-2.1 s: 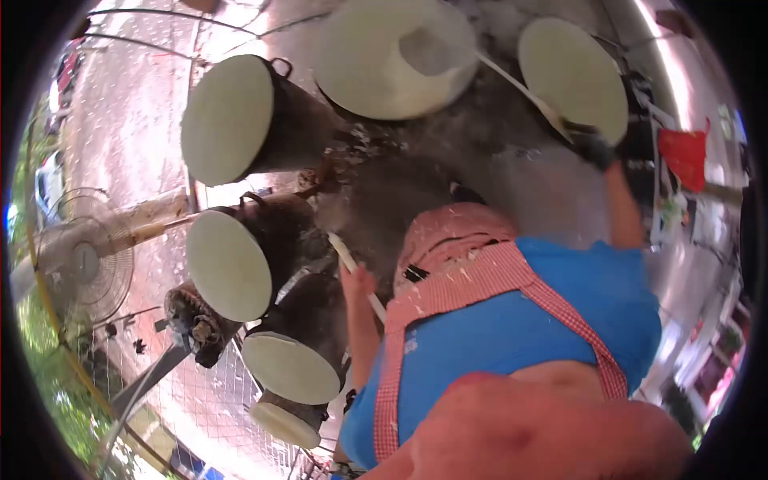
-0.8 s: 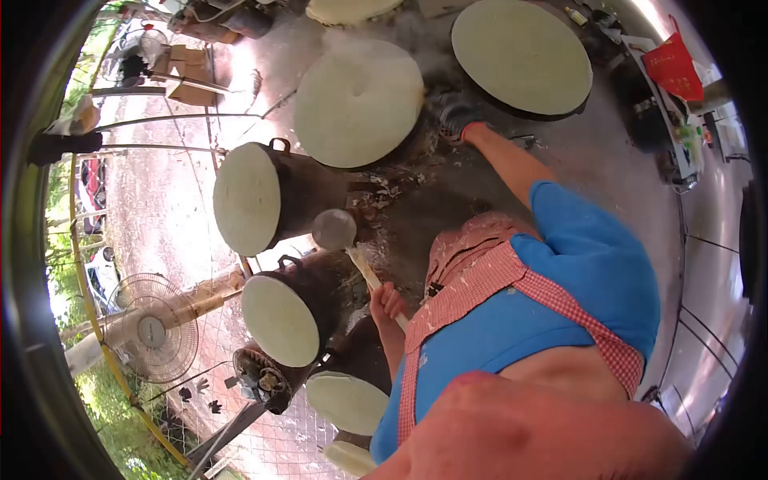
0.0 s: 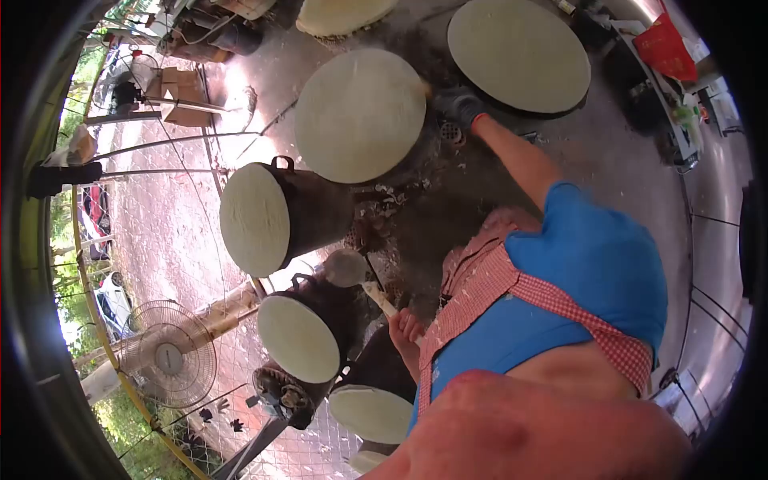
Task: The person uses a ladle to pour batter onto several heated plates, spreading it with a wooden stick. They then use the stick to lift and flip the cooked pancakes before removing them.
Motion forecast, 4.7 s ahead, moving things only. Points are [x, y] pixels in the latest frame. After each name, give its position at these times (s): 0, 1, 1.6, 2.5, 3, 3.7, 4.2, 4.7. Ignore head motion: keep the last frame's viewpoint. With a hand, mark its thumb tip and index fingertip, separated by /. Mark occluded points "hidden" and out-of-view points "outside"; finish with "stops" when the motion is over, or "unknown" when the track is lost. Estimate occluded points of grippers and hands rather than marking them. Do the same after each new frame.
metal ladle with pale handle: [373, 292] [346, 208] [350, 284] [576, 395] [553, 425] hidden hidden hidden
long flat wooden stick: [425, 88] [422, 117] [390, 184] [472, 408] [439, 405] [382, 378] [387, 384] [378, 362]
left hand: [397, 311]/[401, 325] [356, 213]/[358, 227] [381, 262]/[388, 277] [578, 360]/[581, 360] [555, 384]/[557, 385] [495, 361]/[494, 358] [510, 441]/[476, 428] [505, 449]/[459, 432]
right hand: [432, 115]/[433, 104] [473, 117]/[465, 108] [470, 194]/[457, 182] [464, 386]/[453, 384] [435, 376]/[428, 375] [388, 346]/[376, 343] [399, 348]/[388, 344] [398, 322]/[389, 316]

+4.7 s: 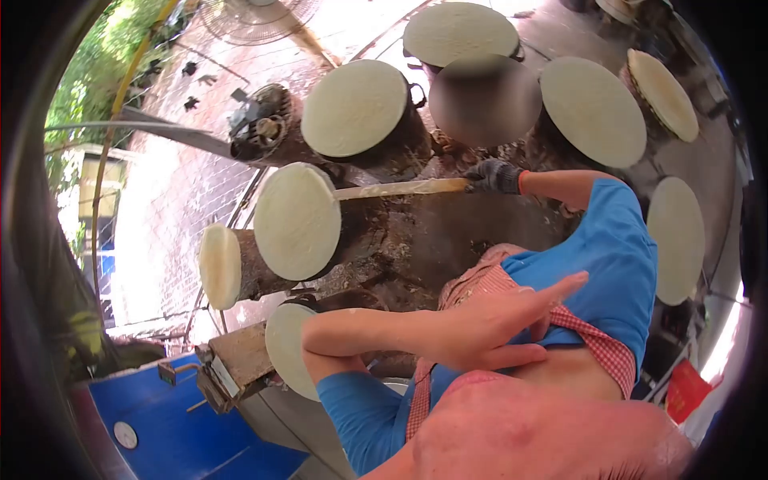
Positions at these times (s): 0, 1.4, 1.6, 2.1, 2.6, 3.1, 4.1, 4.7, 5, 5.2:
metal ladle with pale handle: hidden hidden hidden [396, 414] [396, 414] [414, 439] [419, 460] outside outside [328, 477]
long flat wooden stick: [406, 187] [395, 189] [350, 224] [320, 220] [355, 224] [390, 352] [419, 411] outside [380, 429] [347, 396]
left hand: [534, 355]/[576, 272] [663, 338]/[686, 349] [657, 292]/[655, 276] [366, 336]/[336, 268] [443, 410]/[435, 423] [438, 406]/[442, 405] [443, 424]/[450, 425] outside outside [369, 454]/[363, 445]
right hand: [470, 190]/[465, 180] [470, 186]/[459, 177] [464, 203]/[453, 196] [361, 204]/[351, 202] [365, 213]/[357, 208] [407, 329]/[393, 328] [417, 392]/[412, 387] [354, 451]/[337, 451] [393, 397]/[385, 389] [388, 361]/[384, 352]

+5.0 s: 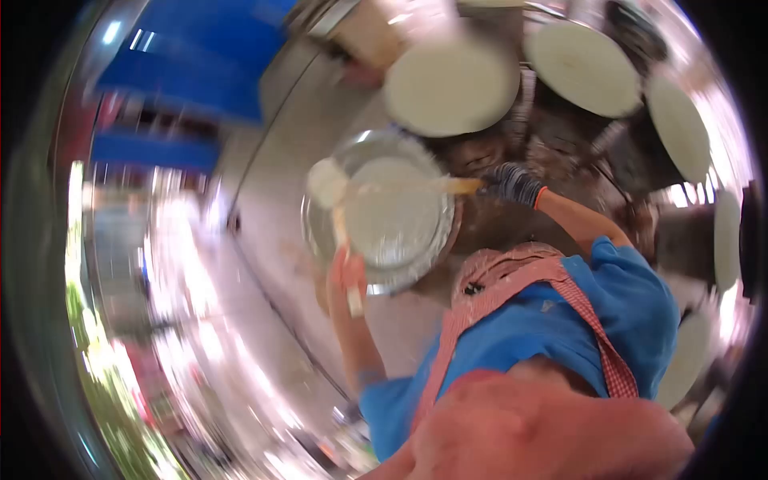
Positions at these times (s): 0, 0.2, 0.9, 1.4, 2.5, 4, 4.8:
metal ladle with pale handle: [340, 226] [458, 127] [576, 71] [562, 65] [590, 107] [652, 366] [674, 390]
long flat wooden stick: [420, 186] [473, 137] [594, 94] [604, 85] [592, 127] outside outside
large thin round pancake: [622, 444] [622, 444] [622, 444] [622, 444] [622, 444] outside outside
left hand: [337, 251]/[345, 252] [406, 182]/[415, 170] [570, 88]/[563, 86] [556, 87]/[550, 88] [518, 152]/[519, 152] [647, 335]/[650, 323] unknown
right hand: [479, 193]/[480, 182] [537, 181]/[536, 174] [610, 142]/[611, 134] [615, 130]/[618, 125] [612, 177]/[610, 176] outside unknown

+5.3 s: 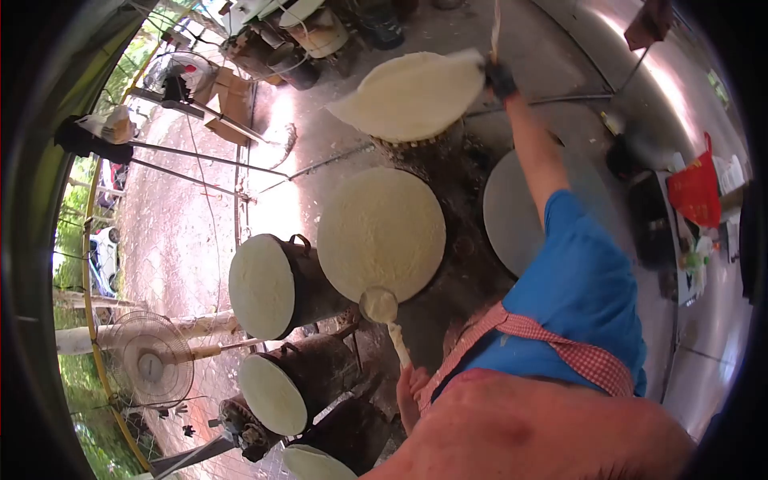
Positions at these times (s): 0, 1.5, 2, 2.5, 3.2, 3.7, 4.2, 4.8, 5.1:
metal ladle with pale handle: [394, 334] [378, 322] [389, 320] [419, 355] [437, 399] [437, 436] outside stops
long flat wooden stick: [496, 26] hidden [473, 69] [560, 204] [578, 253] outside [328, 448] [347, 453] [368, 478]
large thin round pancake: [408, 95] [377, 42] [413, 96] [404, 100] [404, 100] [404, 100] [404, 100] [404, 100] hidden
small torn pancake scrap: [582, 281] [582, 281] [582, 281] [582, 281] [547, 293] [549, 455] [510, 479] [510, 479] hidden
left hand: [407, 365]/[406, 368] [390, 355]/[392, 339] [400, 355]/[404, 370] [412, 383]/[415, 390] [441, 427]/[448, 413] [456, 454]/[456, 446] outside [429, 479]/outside [427, 478]/outside
right hand: [483, 62]/[482, 69] outside [459, 99]/[460, 107] [582, 253]/[587, 243] [559, 316]/[556, 309] outside [379, 441]/[376, 434] [343, 428]/[333, 425] [336, 454]/[335, 457]

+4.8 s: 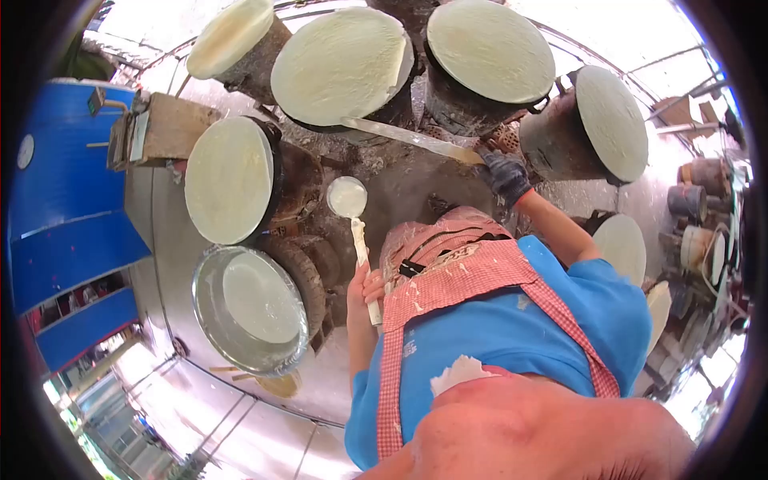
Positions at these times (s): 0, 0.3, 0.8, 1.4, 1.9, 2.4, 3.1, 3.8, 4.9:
metal ladle with pale handle: [359, 235] [367, 243] [353, 264] [317, 270] [304, 256] [283, 228] [255, 244] [280, 338] [178, 452]
long flat wooden stick: [416, 139] [348, 151] [316, 139] [258, 71] hidden hidden [208, 36] [246, 325] [152, 381]
large thin round pancake: [342, 67] [342, 67] [333, 67] [298, 56] [254, 19] [194, 34] [231, 36] stops
left hand: [361, 264]/[363, 283] [378, 274]/[381, 275] [365, 290]/[367, 286] [332, 297]/[330, 287] [322, 282]/[320, 273] [304, 248]/[308, 238] [274, 261]/[275, 243] [283, 333]/[286, 335] [199, 447]/[196, 446]
right hand: [481, 165]/[482, 149] [409, 116]/[398, 109] [362, 85]/[354, 79] [331, 32]/[324, 24] outside outside [248, 38]/[250, 38] [239, 300]/[240, 292] [183, 338]/[182, 337]

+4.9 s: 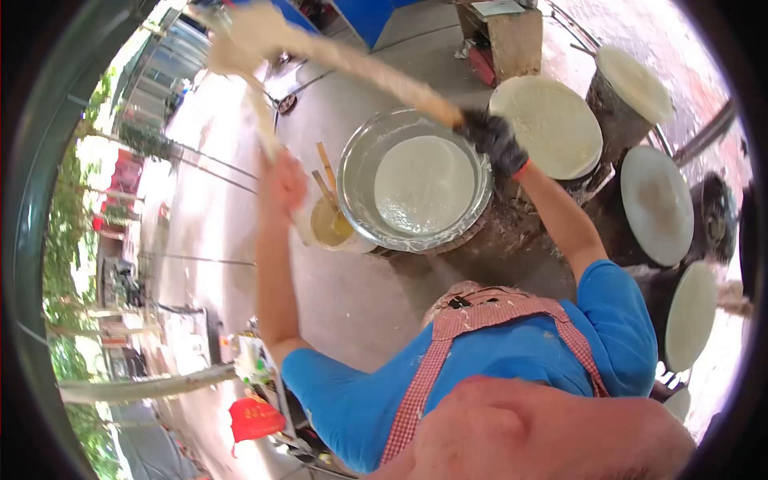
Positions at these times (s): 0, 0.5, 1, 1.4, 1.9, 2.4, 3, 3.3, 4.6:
metal ladle with pale handle: [260, 118] [489, 151] [671, 200] [672, 175] [639, 174] [615, 182] [619, 189] [621, 191] [544, 241]
long flat wooden stick: [372, 72] [545, 199] [695, 298] [690, 265] [679, 217] [678, 215] [695, 214] [670, 203] [667, 213]
left hand: [286, 153]/[283, 147] [475, 185]/[481, 178] [663, 217]/[661, 202] [658, 190]/[667, 174] [625, 193]/[631, 173] [595, 201]/[603, 178] [603, 210]/[610, 187] [606, 214]/[612, 191] [541, 271]/[541, 248]
right hand: [471, 121]/[461, 118] [565, 260]/[570, 255] [668, 353]/[681, 347] [674, 289]/[676, 285] [674, 232]/[676, 233] [664, 241]/[665, 242] [688, 242]/[684, 245] [674, 260]/[678, 253] [687, 236]/[688, 245]

